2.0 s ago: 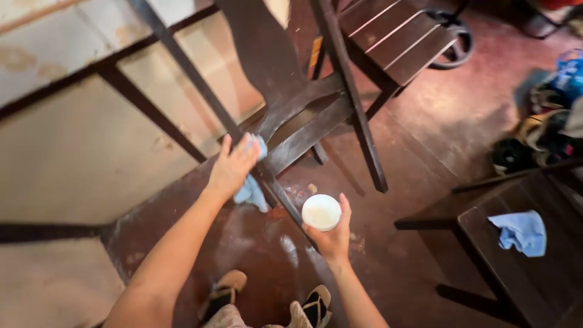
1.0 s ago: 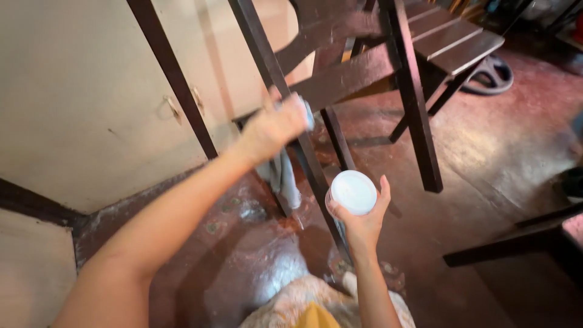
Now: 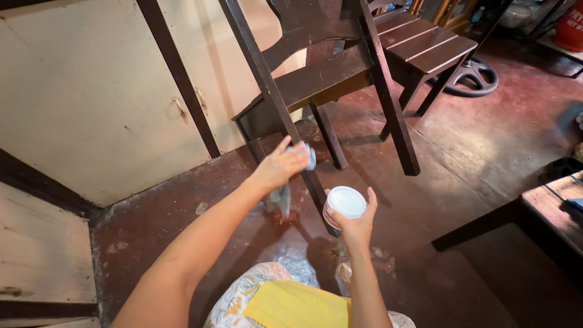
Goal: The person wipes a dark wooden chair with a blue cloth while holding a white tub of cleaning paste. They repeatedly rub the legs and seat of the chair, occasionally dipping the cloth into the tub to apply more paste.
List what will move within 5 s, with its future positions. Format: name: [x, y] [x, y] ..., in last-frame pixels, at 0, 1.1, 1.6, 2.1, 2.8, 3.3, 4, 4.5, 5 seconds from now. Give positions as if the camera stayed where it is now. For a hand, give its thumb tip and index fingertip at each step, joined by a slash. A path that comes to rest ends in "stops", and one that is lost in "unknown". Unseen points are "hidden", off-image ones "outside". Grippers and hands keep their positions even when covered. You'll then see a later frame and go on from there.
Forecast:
light blue cloth: [284, 191] [302, 218] [306, 256] [311, 266] [288, 213] [282, 186] [265, 159] [276, 188] [295, 183]
white tub of cleaning paste: [344, 206] [362, 212] [363, 211] [362, 210] [357, 210] [350, 208] [338, 202] [336, 195] [340, 196]
left hand: [292, 164]/[305, 156] [304, 186]/[317, 172] [320, 227]/[337, 218] [324, 234]/[341, 224] [299, 178]/[317, 170] [277, 147]/[296, 129] [263, 117]/[283, 95] [277, 153]/[293, 128] [274, 127]/[267, 110]
right hand: [329, 211]/[368, 189] [347, 215]/[388, 195] [348, 214]/[390, 194] [346, 214]/[388, 193] [341, 216]/[383, 192] [333, 215]/[375, 190] [323, 208]/[363, 183] [320, 203]/[359, 177] [323, 202]/[364, 178]

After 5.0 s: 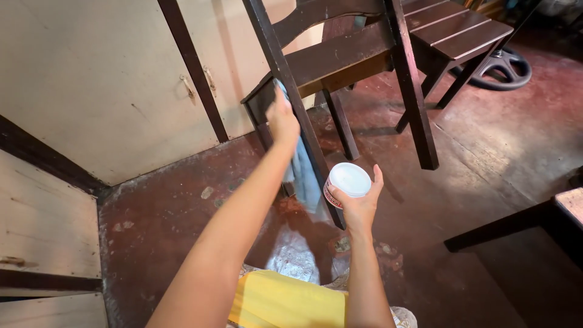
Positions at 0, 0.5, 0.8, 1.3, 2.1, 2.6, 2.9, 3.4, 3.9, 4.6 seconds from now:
light blue cloth: [302, 169] [272, 155] [306, 199] [315, 217] [339, 249] [289, 166] [332, 189] [313, 202] [279, 76] [282, 128]
white tub of cleaning paste: [348, 184] [346, 185] [350, 186] [362, 187] [367, 188] stops
left hand: [282, 108]/[276, 90] [302, 120]/[287, 96] [304, 124]/[288, 100] [314, 161]/[302, 134] [338, 219]/[344, 217] [318, 183]/[330, 164] [324, 194]/[334, 180] [324, 177]/[327, 175] [305, 100]/[301, 79] [322, 166]/[323, 154]
right hand: [330, 189]/[375, 166] [329, 190]/[373, 166] [333, 190]/[377, 167] [346, 190]/[392, 171] [353, 190]/[399, 174] [356, 188]/[402, 173] [354, 189]/[399, 173] stops

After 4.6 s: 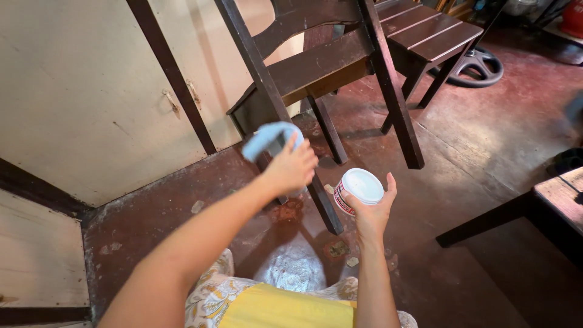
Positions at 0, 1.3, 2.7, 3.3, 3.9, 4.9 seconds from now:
light blue cloth: [269, 138] [267, 130] [282, 126] [268, 134] [267, 136] [277, 159]
white tub of cleaning paste: [359, 191] [340, 187] [342, 186] [334, 167] [337, 164] [340, 163]
left hand: [311, 174]/[312, 161] [275, 91]/[283, 85] [285, 130]/[296, 120] [283, 117]/[287, 98] [287, 99]/[288, 86] [287, 112]/[295, 108]
right hand: [343, 194]/[387, 174] [324, 193]/[369, 168] [326, 190]/[372, 166] [317, 171]/[364, 144] [321, 170]/[367, 143] [323, 169]/[370, 141]

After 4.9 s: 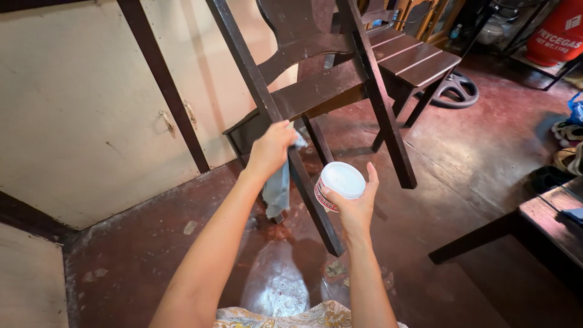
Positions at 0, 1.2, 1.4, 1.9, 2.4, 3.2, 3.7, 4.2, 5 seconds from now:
light blue cloth: [278, 182] [279, 195] [288, 223] [333, 240] [327, 263] [267, 150] [257, 157] [260, 143] [274, 169]
white tub of cleaning paste: [340, 186] [348, 185] [359, 188] [364, 188] [363, 189] [361, 188] [352, 189] [343, 189] [339, 183]
left hand: [288, 136]/[295, 133] [278, 158]/[291, 143] [289, 190]/[307, 176] [331, 256]/[342, 247] [333, 252]/[328, 240] [263, 89]/[263, 85] [271, 114]/[278, 95] [273, 87]/[276, 84] [282, 128]/[282, 122]
right hand: [324, 192]/[368, 164] [332, 191]/[377, 165] [344, 191]/[389, 168] [350, 192]/[396, 170] [348, 192]/[394, 170] [345, 193]/[392, 169] [336, 193]/[381, 167] [328, 194]/[372, 166] [322, 192]/[369, 161]

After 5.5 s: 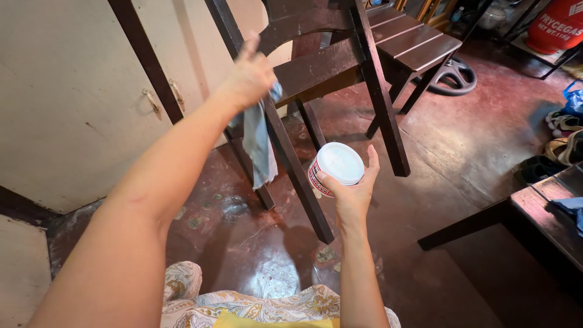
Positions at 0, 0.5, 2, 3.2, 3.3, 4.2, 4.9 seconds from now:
light blue cloth: [258, 135] [250, 136] [246, 121] [253, 128] [252, 134] [253, 123] [290, 191]
white tub of cleaning paste: [336, 169] [336, 168] [328, 167] [327, 167] stops
left hand: [268, 83]/[265, 82] [264, 94]/[268, 85] [255, 82]/[266, 76] [281, 78]/[280, 81] [275, 91]/[276, 91] [253, 73]/[258, 62] [314, 149]/[319, 141]
right hand: [320, 177]/[369, 147] [318, 176]/[367, 147] [312, 175]/[360, 145] [310, 173]/[357, 143] [310, 173]/[357, 143] [308, 175]/[355, 143] [300, 181]/[349, 141]

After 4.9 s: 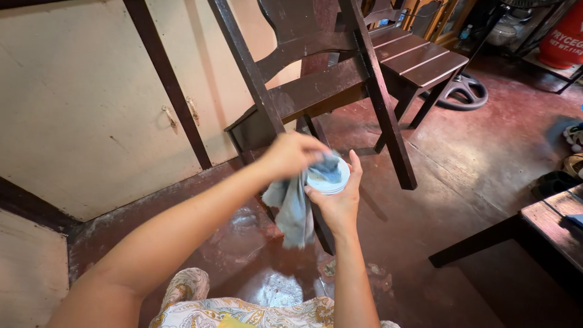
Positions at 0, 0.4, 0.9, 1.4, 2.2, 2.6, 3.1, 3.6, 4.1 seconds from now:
light blue cloth: [296, 199] [284, 147] [265, 124] [270, 124] [337, 111] [307, 114] [280, 93] [306, 160] [283, 168]
white tub of cleaning paste: [328, 177] [337, 175] [338, 173] [349, 174] [357, 177] [355, 175] [349, 176] [342, 175] [344, 174]
left hand: [319, 159]/[325, 152] [289, 78]/[293, 74] [308, 110]/[309, 94] [302, 99]/[300, 83] [361, 86]/[361, 69] [327, 101]/[324, 81] [290, 122]/[286, 104] [291, 129]/[287, 114] [295, 123]/[293, 117]
right hand: [306, 189]/[352, 152] [316, 183]/[364, 154] [318, 181]/[364, 155] [329, 180]/[374, 158] [340, 182]/[383, 162] [337, 181]/[383, 160] [330, 182]/[377, 158] stops

